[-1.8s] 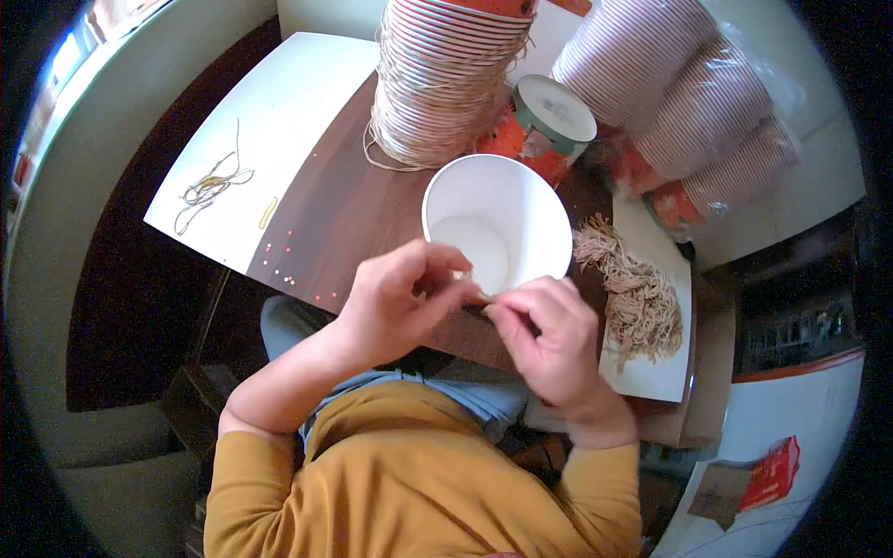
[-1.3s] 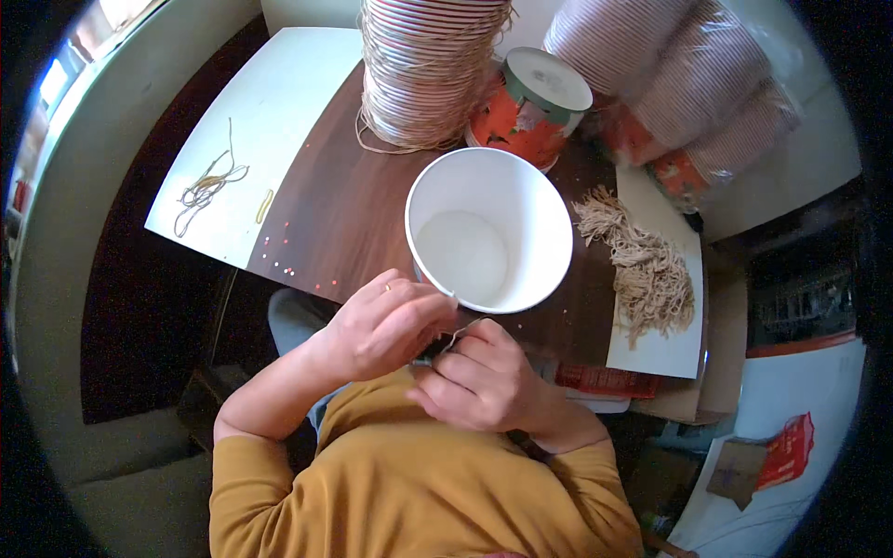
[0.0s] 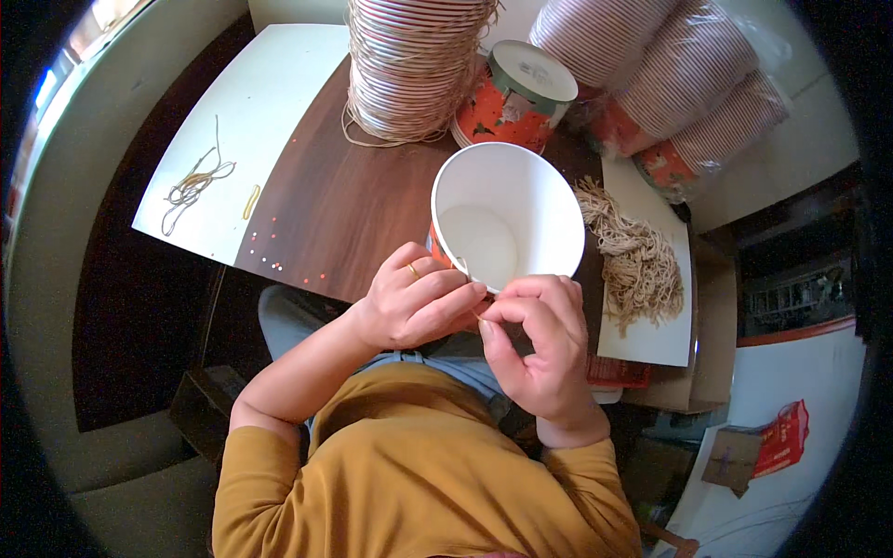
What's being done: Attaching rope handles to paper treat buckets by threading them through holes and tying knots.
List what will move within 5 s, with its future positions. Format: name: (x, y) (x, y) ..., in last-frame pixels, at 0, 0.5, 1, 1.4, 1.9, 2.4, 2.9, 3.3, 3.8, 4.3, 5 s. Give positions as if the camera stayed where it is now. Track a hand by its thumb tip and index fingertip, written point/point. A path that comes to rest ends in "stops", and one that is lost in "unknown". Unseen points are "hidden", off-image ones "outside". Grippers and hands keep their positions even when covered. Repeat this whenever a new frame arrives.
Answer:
orange paper bucket with white interior: (502, 220) (510, 208) (478, 200) (407, 173) (370, 170) (371, 173) (375, 177) (374, 178) (372, 179) (365, 177) (359, 167)
beige twine rope: (483, 310) (467, 306) (427, 279) (397, 269) (385, 253) (385, 250) (383, 260) (382, 264) (390, 261) (381, 266) (377, 247)
left hand: (477, 311)/(482, 284) (462, 281)/(469, 249) (392, 267)/(397, 252) (384, 267)/(378, 255) (376, 264)/(364, 258) (382, 277)/(381, 257) (382, 279)/(376, 272) (379, 281)/(375, 275) (386, 277)/(379, 269) (370, 282)/(363, 278) (374, 280)/(365, 245)
right hand: (491, 322)/(498, 313) (483, 312)/(489, 306) (449, 291)/(455, 280) (414, 273)/(407, 255) (398, 259)/(382, 255) (401, 259)/(385, 250) (402, 260)/(386, 250) (404, 260)/(388, 251) (407, 254)/(394, 253) (410, 247)/(390, 247) (404, 261)/(418, 233)

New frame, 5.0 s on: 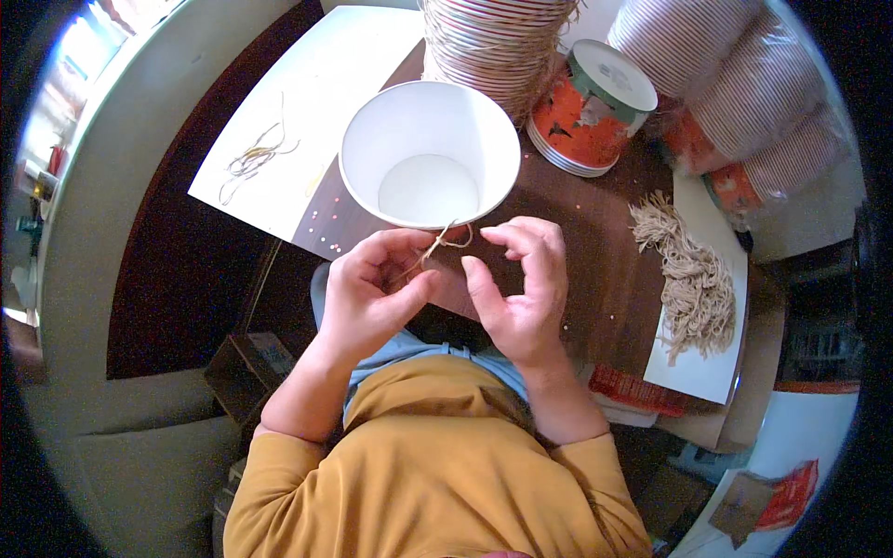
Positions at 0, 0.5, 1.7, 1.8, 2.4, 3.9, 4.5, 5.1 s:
orange paper bucket with white interior: (430, 158) (430, 157) (431, 156) (430, 158) (429, 158) (522, 234) stops
beige twine rope: (441, 241) (450, 239) (448, 248) (447, 249) (435, 296) (555, 189) (506, 186) (561, 188)
left hand: (434, 275)/(428, 238) (444, 251)/(448, 243) (416, 253)/(425, 259) (409, 252)/(422, 259) (402, 346)/(409, 350) (549, 174)/(537, 196) (498, 179)/(483, 206) (441, 188)/(430, 179)
right hand: (468, 259)/(485, 232) (458, 268)/(456, 250) (480, 251)/(483, 241) (478, 251)/(483, 241) (460, 240)/(456, 231) (523, 217)/(500, 134) (507, 184)/(494, 149) (537, 153)/(539, 146)

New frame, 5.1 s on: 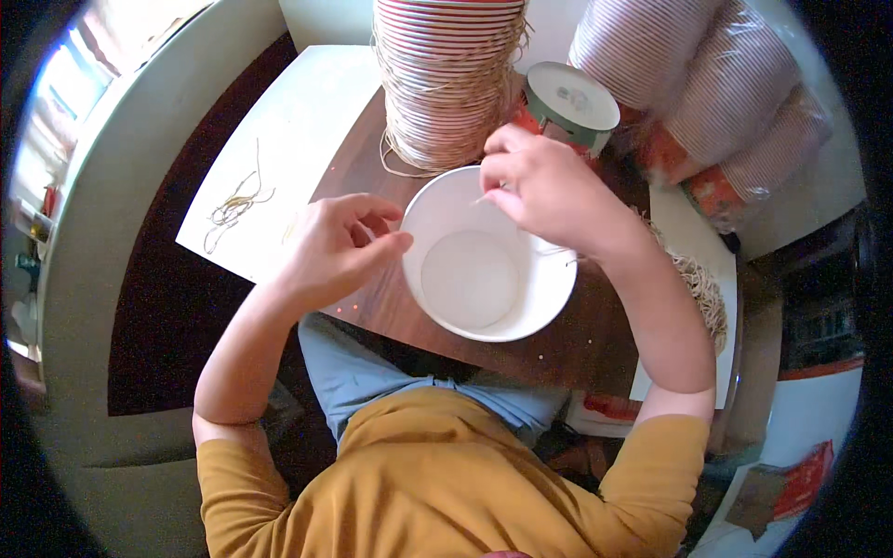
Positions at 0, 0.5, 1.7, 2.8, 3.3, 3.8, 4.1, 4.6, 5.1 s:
orange paper bucket with white interior: (487, 257) (442, 300) (504, 292) (498, 300) (491, 243) (493, 280) (490, 264) (483, 266) (450, 241)
beige twine rope: (519, 223) (505, 354) (452, 275) (444, 312) (454, 316) (425, 308) (440, 305) (443, 307) (411, 277)
left hand: (399, 235)/(391, 226) (388, 224)/(379, 223) (408, 293)/(413, 272) (403, 310)/(402, 315) (414, 333)/(422, 337) (448, 339)/(453, 329) (433, 340)/(432, 332) (421, 348)/(423, 340) (404, 326)/(400, 322)
right hand: (493, 190)/(495, 183) (494, 244)/(492, 234) (458, 278)/(463, 274) (435, 346)/(456, 281) (496, 338)/(502, 317) (442, 275)/(444, 263) (489, 326)/(476, 309) (460, 369)/(468, 365) (440, 341)/(440, 327)

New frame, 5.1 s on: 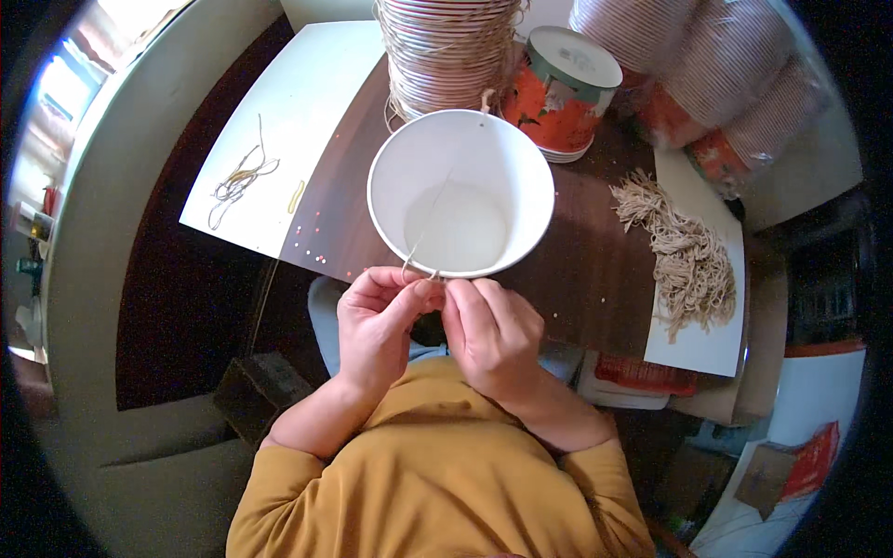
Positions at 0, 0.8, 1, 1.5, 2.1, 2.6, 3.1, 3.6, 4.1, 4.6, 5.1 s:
orange paper bucket with white interior: (460, 194) (381, 188) (378, 186) (380, 183) (379, 182) (384, 186) (369, 187) (408, 170) (428, 181) (417, 194) (400, 194)
beige twine rope: (423, 230) (378, 230) (388, 215) (371, 225) (388, 220) (389, 222) (389, 274) (396, 258) (427, 215) (429, 211) (393, 214)
left hand: (418, 281)/(413, 278) (405, 282)/(400, 274) (399, 276)/(395, 272) (396, 278)/(391, 269) (398, 284)/(397, 270) (393, 286)/(387, 283) (388, 283)/(388, 281) (394, 279)/(387, 277) (402, 282)/(398, 283) (402, 288)/(391, 286) (362, 291)/(362, 288)
right hand: (454, 296)/(455, 280) (433, 272)/(411, 264) (423, 270)/(403, 267) (425, 264)/(403, 262) (421, 266)/(402, 262) (427, 259)/(405, 263) (433, 269)/(439, 251) (414, 275)/(417, 263) (419, 274)/(419, 267) (409, 289)/(413, 274) (416, 287)/(426, 279)

